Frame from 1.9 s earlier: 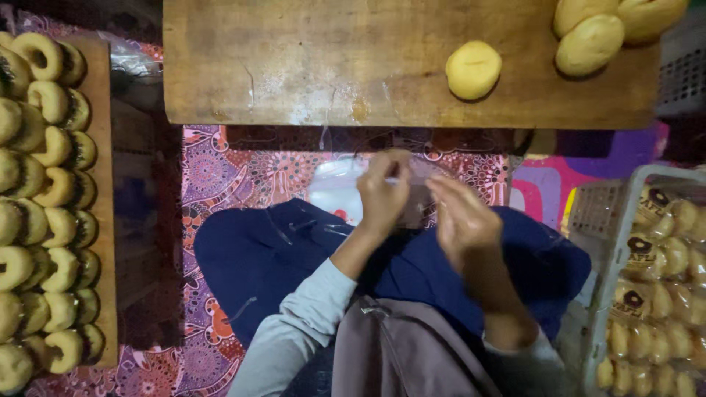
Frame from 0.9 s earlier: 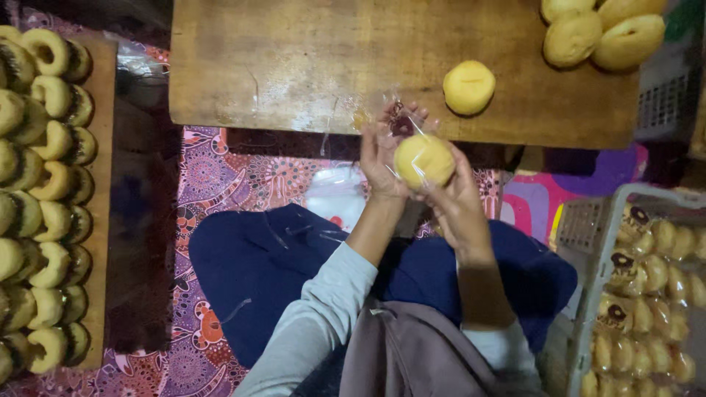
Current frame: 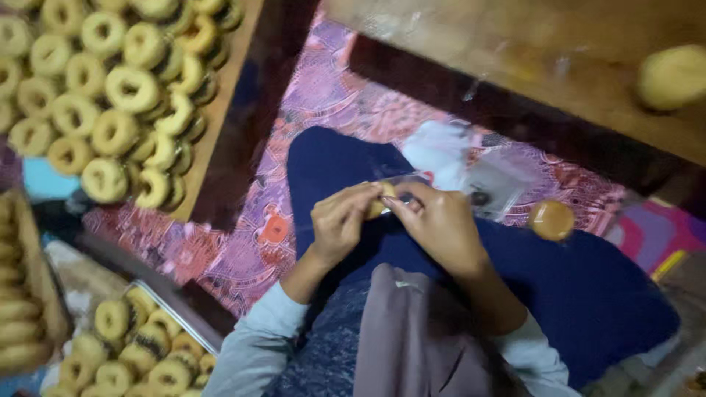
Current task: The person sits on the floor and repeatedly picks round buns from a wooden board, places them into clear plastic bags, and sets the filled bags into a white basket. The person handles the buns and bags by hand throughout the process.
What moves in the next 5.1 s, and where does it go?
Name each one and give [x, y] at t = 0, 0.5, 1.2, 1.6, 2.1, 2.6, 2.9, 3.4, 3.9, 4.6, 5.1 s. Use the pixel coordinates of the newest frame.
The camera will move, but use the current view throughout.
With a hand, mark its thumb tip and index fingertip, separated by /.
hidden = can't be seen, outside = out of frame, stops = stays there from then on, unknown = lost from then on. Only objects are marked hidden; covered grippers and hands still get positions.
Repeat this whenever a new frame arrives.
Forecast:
round golden bun: [378, 198] [337, 233] [348, 232] [383, 204] [533, 231] [539, 241] stops
round golden bun: outside outside outside outside outside outside outside outside [616, 125] [390, 183] [330, 236]
clear plastic bag with brown logo: [385, 196] [345, 231] [351, 230] [382, 204] [532, 232] [539, 241] stops
clear plastic bag with brown logo: [493, 187] [493, 187] [493, 187] [493, 187] [489, 199] [555, 162] [617, 107] [590, 75] [616, 82] [399, 185] [330, 233]
left hand: [363, 197]/[371, 190] [333, 202]/[336, 198] [325, 202]/[335, 203] [369, 210]/[366, 217] [475, 197]/[480, 186] [533, 142]/[540, 131] [597, 102]/[593, 77] [545, 48]/[576, 48] [564, 75]/[606, 56] [401, 207]/[413, 202] [322, 206]/[324, 197]
right hand: [398, 207]/[395, 192] [341, 196]/[329, 179] [369, 195]/[356, 194] [399, 204]/[406, 193] [539, 189]/[564, 173] [563, 169]/[578, 146] [602, 142]/[609, 123] outside [591, 144]/[656, 118] [421, 204]/[418, 178] [328, 215]/[316, 199]

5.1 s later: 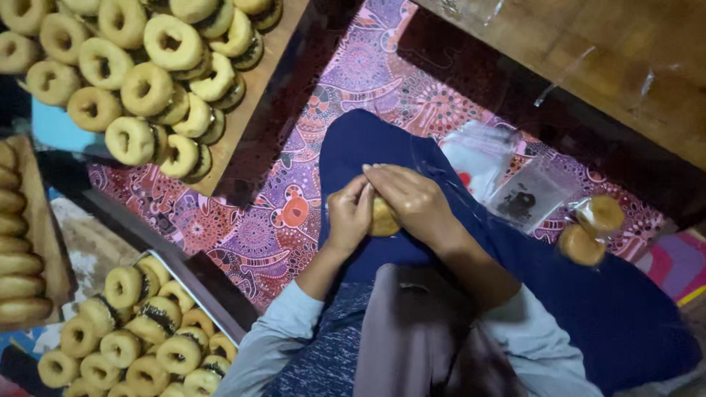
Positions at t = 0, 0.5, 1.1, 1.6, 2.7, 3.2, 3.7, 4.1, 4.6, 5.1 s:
round golden bun: [382, 215] [389, 211] [399, 199] [550, 244] [545, 249] stops
round golden bun: hidden hidden hidden hidden outside outside outside [485, 178] [375, 228] [378, 219]
clear plastic bag with brown logo: [382, 212] [389, 210] [398, 200] [550, 241] [547, 251] stops
clear plastic bag with red logo: [477, 159] [477, 159] [477, 159] [481, 149] outside outside outside [497, 186] [373, 226] [375, 215]
left hand: [368, 182]/[370, 172] [388, 209]/[374, 190] [378, 198]/[377, 205] [471, 154]/[477, 144] outside [699, 86]/outside outside/[703, 141] [474, 204]/[485, 198] [366, 191]/[371, 183] [368, 192]/[373, 187]
right hand: [381, 192]/[373, 174] [404, 216]/[400, 186] [429, 205]/[432, 204] [556, 206]/[564, 204] outside outside [700, 155]/outside [491, 193]/[497, 172] [386, 202]/[377, 187] [420, 183]/[420, 169]

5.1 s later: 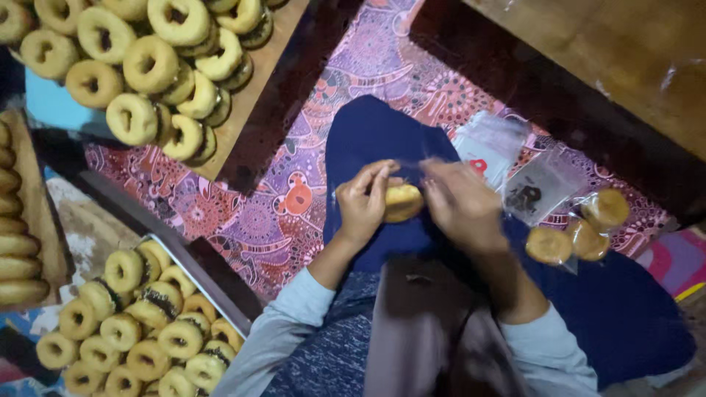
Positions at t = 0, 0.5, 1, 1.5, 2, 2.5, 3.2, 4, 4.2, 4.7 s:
round golden bun: [399, 201] [399, 191] [398, 197] [397, 229] [406, 182] [560, 265] outside stops
clear plastic bag with red logo: [399, 195] [403, 180] [398, 194] [405, 223] [407, 183] [561, 266] outside stops
clear plastic bag with red logo: [487, 151] [487, 151] [487, 151] [487, 151] [487, 151] [487, 151] [499, 148] outside outside outside
left hand: [386, 175]/[391, 170] [385, 170]/[393, 163] [375, 174]/[383, 168] [390, 203]/[388, 201] [365, 197]/[366, 204] [512, 229]/[508, 224] [489, 156]/[492, 150] outside outside outside
right hand: [443, 168]/[445, 152] [456, 161]/[464, 136] [421, 187]/[410, 170] [447, 213]/[435, 199] [429, 194]/[431, 204] [527, 270]/[549, 228] [604, 227]/[604, 216] outside outside outside

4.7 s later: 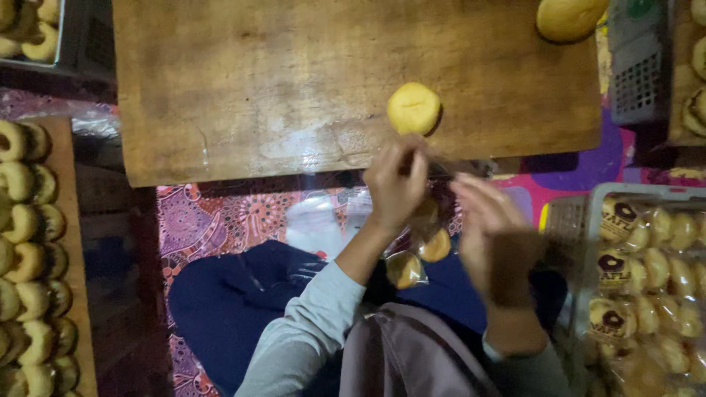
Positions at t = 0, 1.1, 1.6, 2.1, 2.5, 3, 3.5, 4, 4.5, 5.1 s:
large golden bun: [571, 15] [410, 142] [373, 183] [342, 195] [268, 270] outside outside [230, 387] [247, 350] hidden
clear plastic bag with red logo: [434, 176] [387, 117] [374, 147] [358, 149] [309, 223] [259, 377] [260, 369] [265, 343] [275, 328] [415, 223]
left hand: [428, 154]/[427, 148] [348, 110]/[367, 92] [323, 132]/[365, 102] [396, 209]/[331, 180] [344, 290]/[324, 267] [241, 350]/[240, 342] [227, 370]/[234, 356] [229, 355]/[247, 340] [255, 348]/[259, 349] [341, 241]/[337, 234]
right hand: [478, 168]/[469, 155] [429, 150]/[436, 120] [379, 185]/[410, 147] [361, 176]/[391, 139] [339, 235]/[331, 195] [245, 379]/[242, 372] [259, 319]/[250, 302] [272, 327]/[269, 323] [300, 313]/[306, 310] [409, 233]/[413, 213]

